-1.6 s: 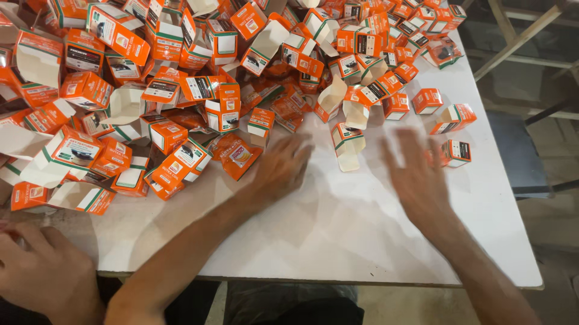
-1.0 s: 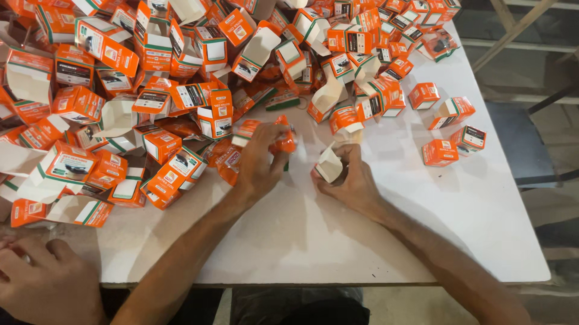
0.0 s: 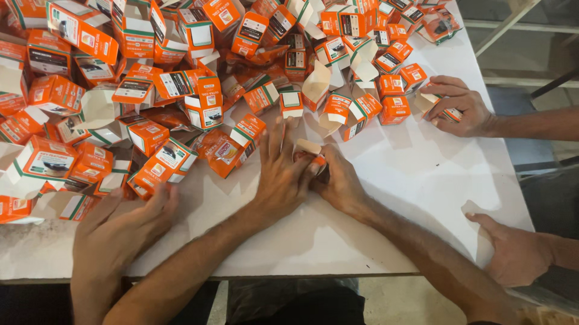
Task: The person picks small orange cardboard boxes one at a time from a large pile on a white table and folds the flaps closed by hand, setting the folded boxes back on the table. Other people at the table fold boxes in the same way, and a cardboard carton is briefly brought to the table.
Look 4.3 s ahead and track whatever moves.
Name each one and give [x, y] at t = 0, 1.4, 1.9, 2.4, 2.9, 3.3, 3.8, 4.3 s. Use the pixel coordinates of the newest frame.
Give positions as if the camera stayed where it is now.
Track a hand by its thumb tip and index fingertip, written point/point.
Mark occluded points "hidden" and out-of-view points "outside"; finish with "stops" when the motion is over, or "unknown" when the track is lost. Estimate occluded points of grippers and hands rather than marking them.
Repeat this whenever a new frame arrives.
small orange cardboard box: [311, 159] [303, 160] [308, 165] [315, 166] [318, 170] [441, 133] [441, 133] hidden
small orange cardboard box: [248, 133] [248, 133] [248, 133] [248, 133] [248, 133] [254, 132] [321, 165] [317, 165]
left hand: [315, 168]/[315, 154] [310, 161]/[298, 159] [307, 162]/[309, 158] [309, 181]/[310, 167] [296, 190]/[312, 177] [269, 156]/[255, 127] [254, 123]/[255, 113] [244, 128]/[243, 112]
right hand: [307, 182]/[315, 156] [314, 190]/[321, 151] [310, 187]/[313, 163] [312, 184]/[326, 162] [306, 192]/[313, 151] [350, 161]/[367, 128] [313, 186]/[322, 150] [314, 188]/[316, 156]

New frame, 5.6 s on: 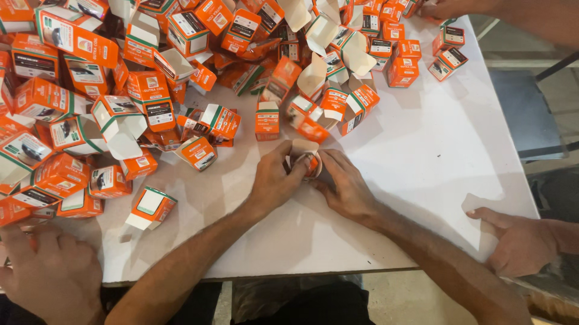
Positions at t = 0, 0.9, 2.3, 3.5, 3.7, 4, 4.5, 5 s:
small orange cardboard box: [306, 162] [305, 163] [365, 146] [430, 90] stops
small orange cardboard box: [267, 120] [267, 120] [267, 120] [318, 164] [318, 159] stops
orange plastic packet: hidden hidden hidden [270, 83] [276, 82] [322, 169] [321, 161] [330, 167]
left hand: [306, 160]/[301, 148] [302, 160]/[307, 153] [298, 172]/[306, 153] [266, 104]/[272, 73] [266, 103]/[268, 76] [311, 184]/[310, 179] [326, 170]/[320, 149] [327, 178]/[325, 155]
right hand: [314, 185]/[315, 151] [312, 184]/[311, 158] [360, 160]/[366, 135] [312, 184]/[314, 154] [312, 185]/[316, 153] [315, 183]/[315, 150] [317, 183]/[323, 154] [318, 180]/[328, 158]

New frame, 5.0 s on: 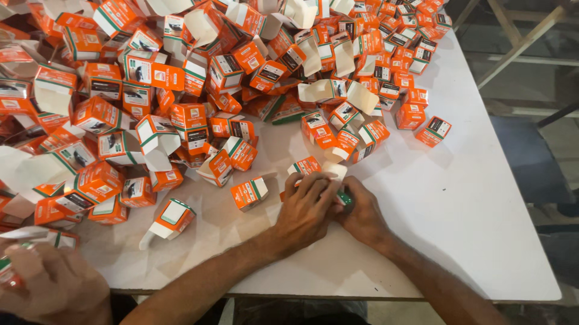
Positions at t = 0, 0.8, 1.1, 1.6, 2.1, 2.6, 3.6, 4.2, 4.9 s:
small orange cardboard box: [333, 185] [330, 186] [324, 191] [326, 198] [327, 195] [330, 194] [393, 182] [411, 192] [491, 161]
left hand: [337, 206]/[337, 185] [331, 186]/[323, 164] [317, 195]/[327, 170] [321, 195]/[331, 176] [321, 206]/[327, 191] [324, 206]/[326, 197] [329, 213]/[329, 174] [405, 185]/[439, 160] [415, 198]/[404, 164]
right hand: [328, 208]/[339, 188] [327, 209]/[346, 176] [326, 213]/[330, 187] [326, 214]/[334, 191] [328, 212]/[348, 194] [327, 214]/[344, 194] [374, 212]/[392, 180] [413, 205]/[419, 184] [399, 201]/[426, 164]

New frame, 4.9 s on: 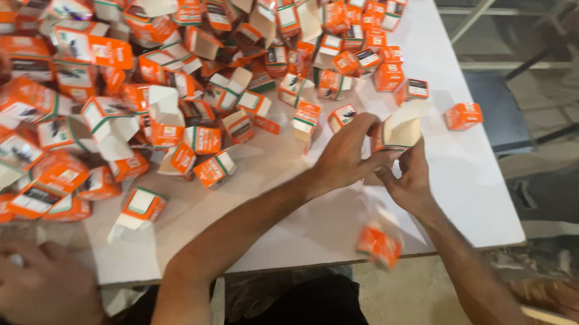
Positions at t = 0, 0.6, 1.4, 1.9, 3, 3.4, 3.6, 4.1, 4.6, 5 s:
small orange cardboard box: [396, 134] [406, 96] [412, 57] [347, 88] [310, 127] [306, 148] [305, 148] [300, 146] [302, 149] [297, 150]
small orange cardboard box: hidden [358, 130] [369, 82] [329, 117] [300, 117] [287, 117] stops
orange plastic packet: hidden hidden hidden [253, 63] [270, 150] [311, 187] [307, 163] [308, 149] [307, 150] [302, 153]
left hand: [391, 159]/[379, 125] [346, 180]/[342, 138] [290, 81]/[280, 55] [272, 122]/[271, 88] [276, 166]/[269, 147] [299, 212]/[303, 202] [299, 182]/[307, 175] [300, 169]/[304, 153] [288, 170]/[299, 156] [297, 161]/[302, 150]
right hand: [376, 162]/[401, 123] [390, 106]/[404, 98] [387, 69]/[424, 58] [340, 106]/[355, 95] [312, 141]/[323, 105] [315, 150]/[316, 125] [308, 154]/[308, 136] [294, 181]/[302, 130] [295, 174]/[297, 128] [296, 175]/[293, 135]

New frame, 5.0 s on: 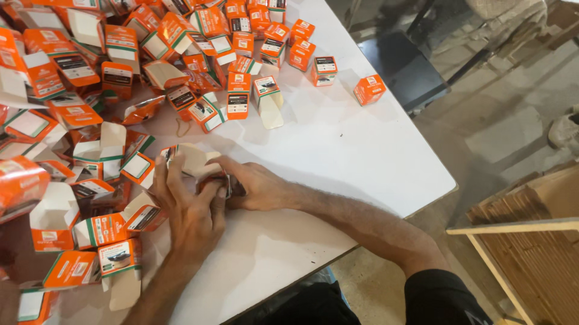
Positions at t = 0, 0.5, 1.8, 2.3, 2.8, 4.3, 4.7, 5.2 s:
small orange cardboard box: [217, 181] [207, 181] [214, 189] [219, 181] [246, 134] hidden hidden hidden
orange plastic packet: [220, 184] [206, 184] hidden hidden hidden hidden hidden hidden
small orange cardboard box: [268, 96] [268, 96] [268, 96] [268, 96] [268, 96] [246, 162] [220, 167] [216, 165]
orange plastic packet: hidden hidden hidden hidden hidden [206, 159] [218, 172] [218, 171]
left hand: [221, 192]/[220, 180] [213, 183]/[205, 172] [217, 199]/[210, 180] [219, 199]/[216, 188] [178, 213]/[162, 199] [205, 171]/[203, 157] [222, 188]/[212, 169] [217, 170]/[203, 158]
right hand: [227, 206]/[208, 166] [224, 205]/[211, 151] [224, 199]/[221, 172] [228, 194]/[224, 156] [252, 155]/[236, 122] [231, 187]/[224, 166] [227, 190]/[216, 162] [224, 191]/[211, 164]

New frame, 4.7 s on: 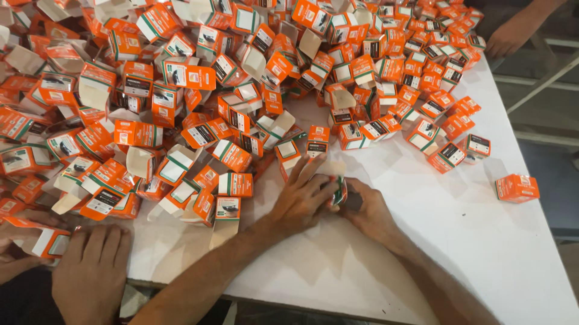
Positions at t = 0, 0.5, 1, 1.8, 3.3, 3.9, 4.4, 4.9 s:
small orange cardboard box: [289, 155] [289, 155] [289, 155] [289, 155] [325, 195] [332, 186] [334, 188] [337, 186]
orange plastic packet: hidden hidden hidden hidden hidden [298, 134] [296, 146] [336, 195]
left hand: [334, 206]/[336, 186] [336, 189]/[328, 174] [330, 186]/[326, 181] [337, 202]/[339, 187] [304, 186]/[310, 181] [297, 162]/[300, 132] [298, 163]/[297, 129] [325, 206]/[338, 185]
right hand: [333, 209]/[336, 182] [331, 209]/[334, 182] [335, 206]/[336, 181] [336, 205]/[352, 184] [331, 212]/[338, 179] [329, 207]/[341, 169] [330, 206]/[339, 177] [335, 210]/[340, 185]

